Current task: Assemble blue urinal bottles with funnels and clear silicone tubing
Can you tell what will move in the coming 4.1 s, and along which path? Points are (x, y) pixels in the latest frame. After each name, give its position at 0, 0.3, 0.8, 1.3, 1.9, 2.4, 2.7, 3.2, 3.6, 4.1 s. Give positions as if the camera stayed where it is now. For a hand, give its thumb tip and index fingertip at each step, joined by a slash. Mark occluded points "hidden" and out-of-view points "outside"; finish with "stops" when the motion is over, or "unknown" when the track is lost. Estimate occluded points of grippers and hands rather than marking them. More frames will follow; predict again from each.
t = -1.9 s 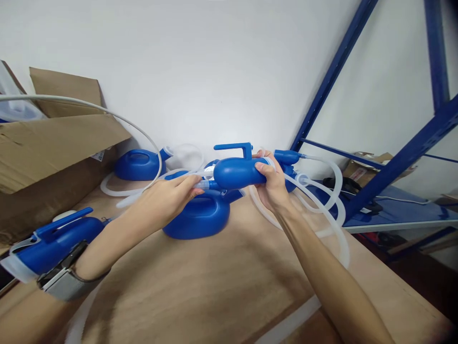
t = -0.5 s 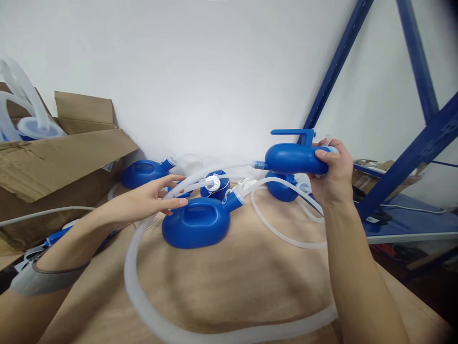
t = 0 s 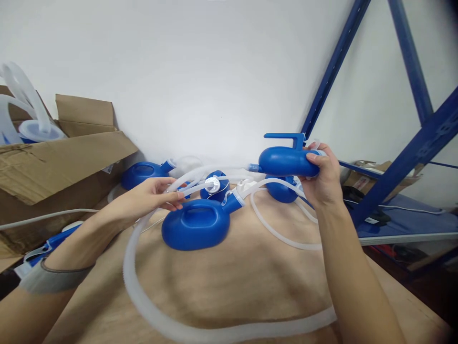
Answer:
blue funnel with handle: (288, 161) (299, 158) (290, 167) (300, 173) (238, 187) (240, 183) (240, 185) (242, 185) (245, 187) (253, 184)
clear silicone tube: (136, 294) (139, 289) (131, 295) (102, 301) (67, 323) (82, 308) (88, 305) (89, 303) (88, 304) (95, 301)
left hand: (191, 193)/(189, 196) (189, 187)/(179, 184) (188, 189)/(185, 193) (186, 203)/(185, 212) (197, 209)/(202, 197) (199, 203)/(197, 205) (201, 208)/(204, 205) (200, 206)/(200, 207) (201, 207)/(199, 216) (201, 207)/(197, 193)
right hand: (307, 155)/(313, 150) (316, 154)/(322, 148) (306, 160)/(313, 150) (317, 166)/(321, 152) (252, 176)/(258, 164) (256, 176)/(265, 161) (255, 180)/(264, 162) (258, 181)/(267, 163) (262, 181)/(267, 163) (270, 181)/(277, 160)

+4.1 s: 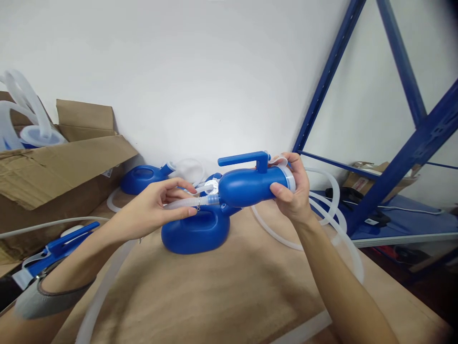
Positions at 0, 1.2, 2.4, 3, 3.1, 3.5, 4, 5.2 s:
blue funnel with handle: (253, 186) (246, 195) (238, 206) (233, 210) (233, 207) (228, 195) (240, 190) (282, 155)
clear silicone tube: (94, 308) (90, 315) (76, 342) (88, 339) (86, 340) outside (69, 335) (234, 272)
left hand: (201, 210)/(197, 196) (197, 207)/(187, 219) (193, 212)/(179, 224) (192, 223)/(178, 228) (191, 220)/(180, 225) (189, 211)/(179, 222) (197, 206)/(197, 195) (180, 189)/(172, 191)
right hand: (269, 184)/(276, 162) (254, 206)/(279, 181) (244, 225)/(274, 205) (238, 235)/(270, 222) (240, 230)/(271, 209) (240, 202)/(250, 177) (251, 200)/(268, 173) (296, 152)/(301, 149)

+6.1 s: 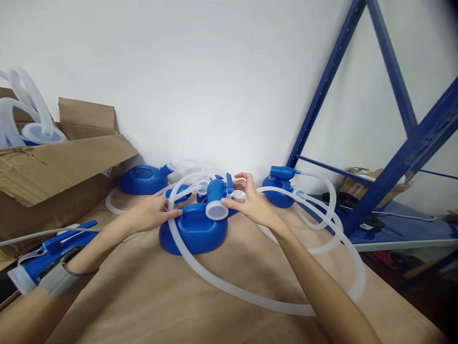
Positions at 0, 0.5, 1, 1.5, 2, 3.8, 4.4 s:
blue funnel with handle: (217, 196) (206, 196) (189, 201) (194, 199) (199, 194) (281, 186) (281, 186)
blue urinal bottle: (194, 230) (194, 230) (194, 230) (201, 224) (203, 231) (275, 212) (273, 211)
clear silicone tube: (233, 291) (231, 268) (228, 273) (238, 265) (245, 271) (299, 270) (270, 195)
clear silicone tube: hidden hidden hidden (140, 208) (140, 208) (140, 208) (164, 196)
left hand: (185, 209)/(186, 196) (180, 176)/(174, 181) (193, 215)/(192, 195) (192, 215)/(200, 200) (201, 212)/(209, 191) (187, 211)/(173, 213) (167, 200)/(153, 210)
right hand: (220, 201)/(232, 180) (214, 207)/(222, 194) (186, 236)/(188, 224) (225, 205)/(227, 191) (220, 222)/(217, 201) (295, 206)/(297, 196) (234, 256)/(223, 224)

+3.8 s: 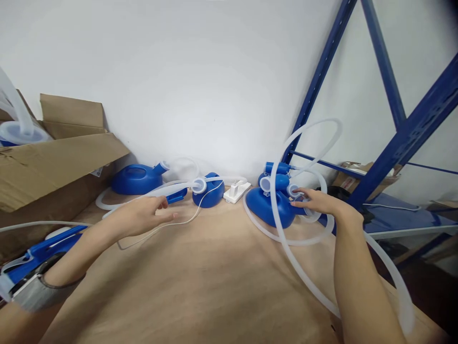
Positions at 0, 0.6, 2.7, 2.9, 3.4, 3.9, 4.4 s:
clear silicone tube: (293, 263) (255, 216) stops
blue funnel with handle: (175, 193) (175, 193) (175, 193) (175, 193) (169, 194) (167, 197) (186, 208)
clear silicone tube: (157, 194) (157, 196) (153, 231) (153, 237) (152, 238) (151, 232) (171, 253)
left hand: (181, 211)/(168, 212) (160, 200)/(146, 211) (159, 206)/(163, 195) (152, 192)/(154, 187) (158, 197)/(159, 196) (154, 196)/(154, 195) (156, 207)/(156, 201)
right hand: (289, 201)/(291, 191) (228, 253)/(218, 221) (229, 187)/(239, 179) (234, 178)/(237, 176) (228, 171)/(232, 160) (204, 197)/(203, 190) (219, 170)/(219, 179)

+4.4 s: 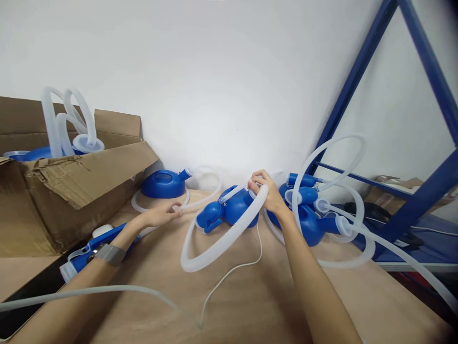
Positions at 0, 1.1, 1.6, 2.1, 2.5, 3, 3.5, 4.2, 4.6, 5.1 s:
blue funnel with handle: (210, 216) (181, 222) (184, 223) (185, 224) (191, 228) (207, 242) (201, 239) (204, 236) (208, 231) (203, 236)
blue urinal bottle: (239, 207) (226, 217) (241, 219) stops
clear silicone tube: (202, 261) (189, 331) (183, 329) (182, 335) outside outside outside outside stops
white plastic ring with strap: hidden (163, 231) (164, 231) (165, 232) (170, 236) (188, 258) (181, 250) (183, 247) (187, 241) (183, 249)
left hand: (184, 213)/(182, 207) (183, 221)/(177, 214) (182, 220)/(177, 219) (186, 223)/(177, 219) (192, 233)/(175, 223) (204, 259)/(194, 235) (197, 252)/(190, 233) (200, 244)/(181, 240) (190, 251)/(188, 228) (179, 263)/(188, 225)
right hand: (248, 181)/(247, 190) (230, 221)/(236, 204) unknown

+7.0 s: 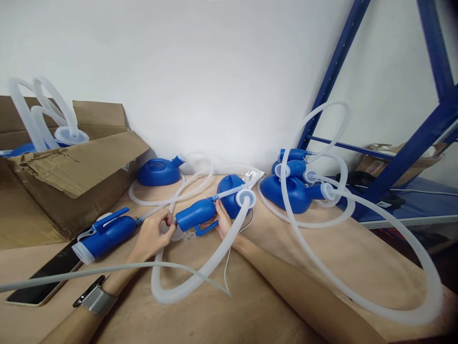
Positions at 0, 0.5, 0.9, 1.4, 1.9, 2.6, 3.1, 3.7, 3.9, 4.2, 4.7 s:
blue funnel with handle: (196, 214) (188, 225) (176, 213) (173, 211) (176, 213) (176, 213) (180, 212) (173, 210) (179, 217) (166, 203) (169, 209)
left hand: (174, 222)/(171, 225) (191, 233)/(187, 211) (175, 216)/(178, 202) (175, 218)/(169, 195) (179, 220)/(175, 202) (171, 207)/(181, 213) (180, 224)/(176, 198) (167, 207)/(178, 210) (180, 218)/(179, 207) (169, 203)/(157, 199) (168, 208)/(160, 199)
right hand: (215, 198)/(209, 195) (205, 204)/(202, 207) (194, 190)/(197, 202) (187, 185)/(191, 194) (211, 160)/(204, 176) (215, 158)/(207, 174) (216, 155)/(208, 173) (214, 159)/(207, 172) (221, 159)/(215, 171) (206, 170)/(205, 174) unknown

